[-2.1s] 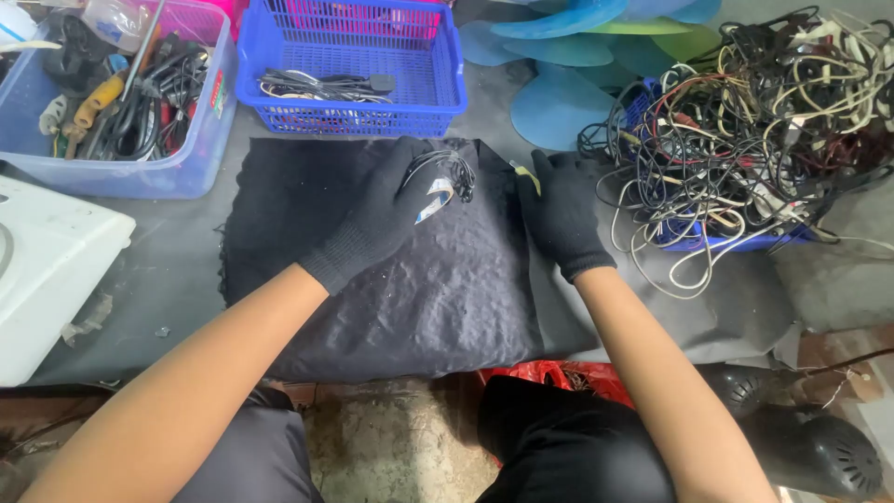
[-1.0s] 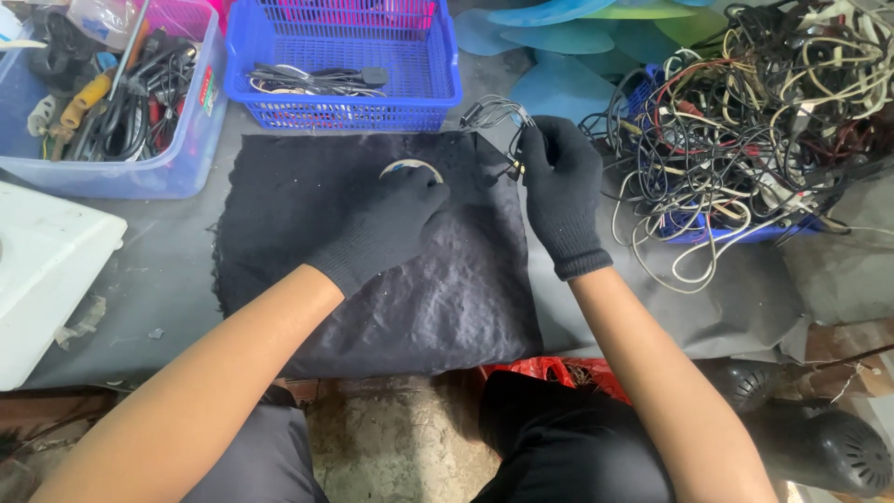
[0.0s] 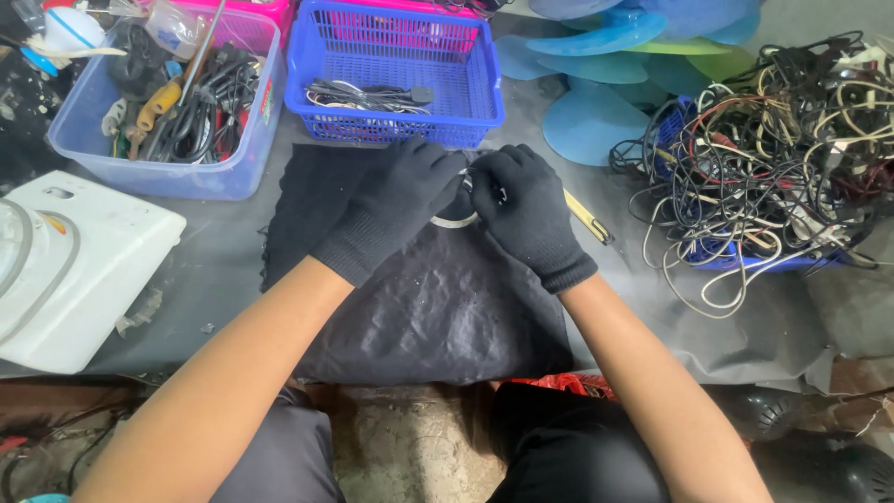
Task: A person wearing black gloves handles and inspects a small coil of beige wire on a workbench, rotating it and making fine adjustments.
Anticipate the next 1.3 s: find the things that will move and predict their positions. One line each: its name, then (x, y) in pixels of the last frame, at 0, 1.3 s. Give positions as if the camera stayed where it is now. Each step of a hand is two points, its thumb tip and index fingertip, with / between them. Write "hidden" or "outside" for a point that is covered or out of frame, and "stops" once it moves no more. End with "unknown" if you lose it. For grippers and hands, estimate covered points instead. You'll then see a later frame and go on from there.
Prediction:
small coiled black cable: (469, 176) (442, 167)
right hand: (475, 173)/(476, 173) (454, 175)/(460, 170)

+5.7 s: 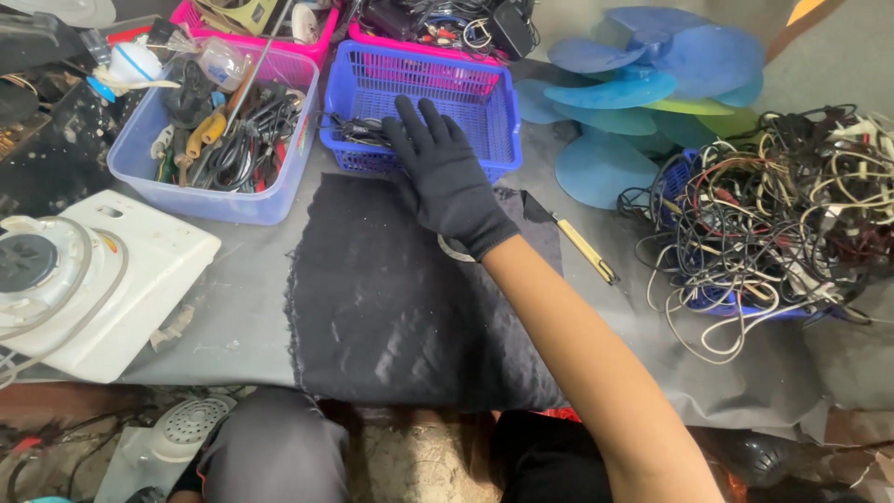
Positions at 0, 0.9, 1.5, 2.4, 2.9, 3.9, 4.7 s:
thin wire with beige connectors: hidden hidden hidden hidden (721, 189) (740, 181) (667, 172)
right hand: (394, 179)/(386, 121) (560, 179)/(545, 151) (737, 188)/(729, 171) (836, 187)/(835, 168) (739, 219)/(752, 190) (731, 216)/(746, 169) (642, 191)/(684, 145)

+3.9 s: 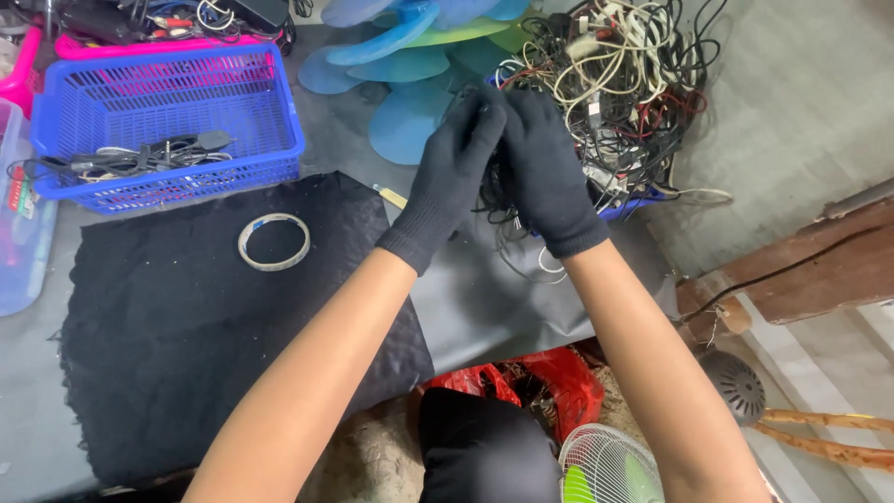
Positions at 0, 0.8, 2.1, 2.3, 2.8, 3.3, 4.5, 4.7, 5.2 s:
thin wire with beige connectors: (486, 98) (401, 111) (308, 157) (302, 149) (225, 189) (165, 215) (166, 239) (163, 238) (169, 243)
left hand: (495, 110)/(504, 89) (381, 92)/(407, 98) (267, 153)/(284, 156) (277, 145)/(290, 147) (161, 147)/(189, 156) (118, 228)/(133, 204) (128, 195)/(140, 207) (132, 198)/(145, 201) (121, 197)/(127, 198)
right hand: (505, 136)/(492, 83) (395, 138)/(408, 78) (382, 139)/(407, 94) (354, 152)/(343, 95) (277, 197)/(260, 176) (249, 198)/(258, 200) (190, 236)/(218, 254) (155, 255)/(185, 274) (192, 269)/(203, 258)

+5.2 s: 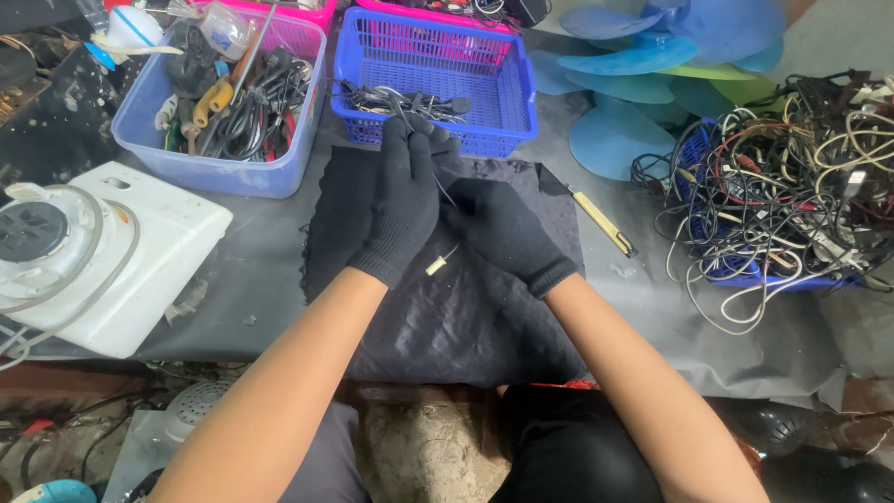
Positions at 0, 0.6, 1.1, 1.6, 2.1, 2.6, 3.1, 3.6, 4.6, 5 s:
thin wire with beige connectors: (437, 182) (429, 165) (430, 143) (474, 161) (471, 146) (469, 164) (466, 174) (437, 258) (469, 169) (468, 198)
left hand: (429, 131)/(435, 133) (401, 124)/(410, 116) (396, 123)/(388, 102) (471, 167)/(472, 132) (457, 148)/(450, 146) (456, 152)/(455, 154) (465, 163)/(460, 164) (471, 167)/(464, 173) (468, 166)/(464, 181) (478, 168)/(472, 184)
right hand: (440, 209)/(443, 203) (449, 191)/(450, 202) (493, 164)/(488, 179) (493, 166)/(487, 169) (492, 167)/(487, 164) (481, 185)/(483, 156) (488, 179)/(481, 159) (481, 189)/(478, 181) (499, 163)/(494, 166) (484, 171)/(479, 179)

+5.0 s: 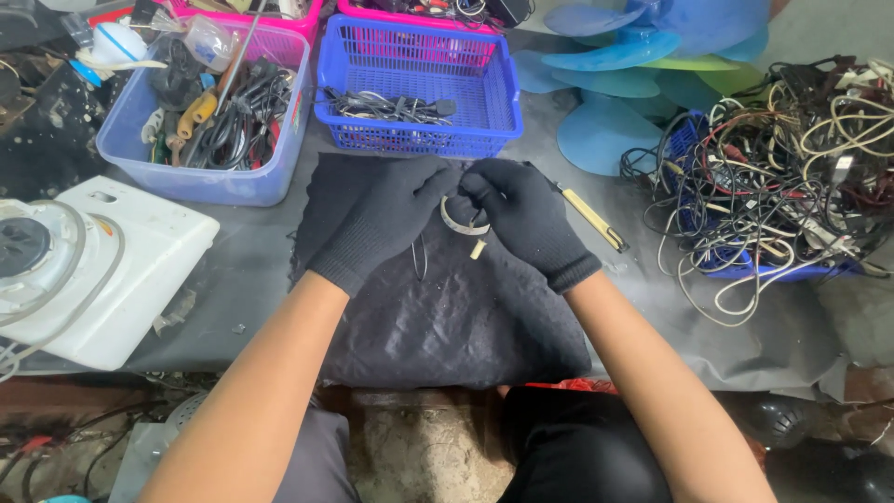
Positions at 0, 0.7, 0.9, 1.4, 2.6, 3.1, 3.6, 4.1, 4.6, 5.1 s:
thin wire with beige connectors: (450, 198) (456, 173) (455, 185) (447, 193) (450, 180) (451, 177) (452, 178) (447, 169) (444, 170) (451, 187)
left hand: (457, 168)/(453, 184) (452, 166)/(452, 187) (460, 181)/(465, 194) (448, 177)/(459, 184) (452, 163)/(451, 153) (449, 155)/(451, 151) (450, 159)/(450, 168) (443, 160)/(441, 171) (435, 150)/(448, 158) (438, 146)/(451, 168)
right hand: (464, 171)/(460, 179) (475, 166)/(472, 171) (481, 160)/(479, 166) (493, 155)/(486, 173) (442, 181)/(446, 195) (447, 196)/(453, 189) (444, 185)/(451, 185) (441, 189)/(454, 191) (441, 182)/(457, 203) (459, 169)/(452, 196)

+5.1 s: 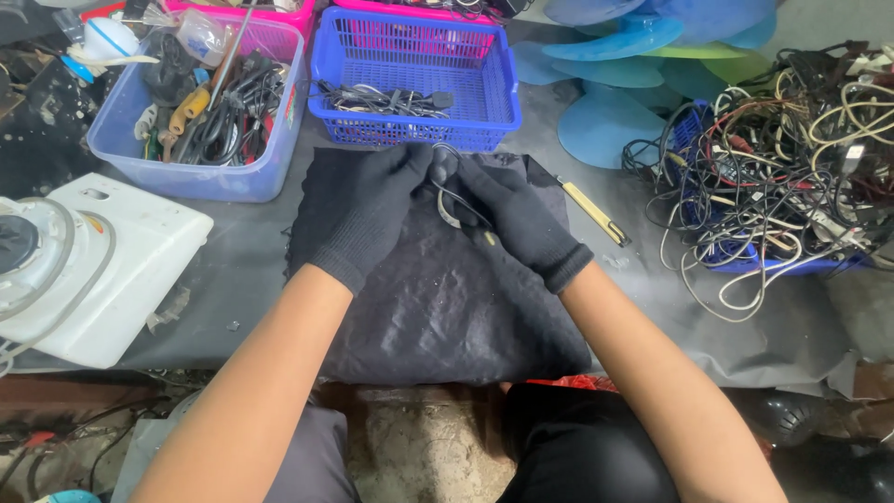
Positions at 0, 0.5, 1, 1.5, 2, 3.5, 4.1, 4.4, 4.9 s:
thin wire with beige connectors: (447, 182) (461, 165) (450, 183) (447, 163) (443, 196) (456, 178) (435, 188) (454, 196) (457, 192)
left hand: (434, 139)/(447, 162) (448, 152)/(450, 169) (451, 155)/(447, 181) (438, 136)/(443, 162) (450, 178)/(454, 163) (453, 158)/(459, 165) (439, 158)/(433, 169) (451, 178)/(449, 169) (426, 198)/(417, 201)
right hand: (455, 162)/(449, 190) (473, 154)/(458, 177) (433, 201)/(439, 203) (456, 189)/(454, 169) (463, 207)/(463, 196) (455, 177)/(446, 201) (431, 207)/(440, 199) (467, 216)/(472, 210) (473, 202)/(468, 187)

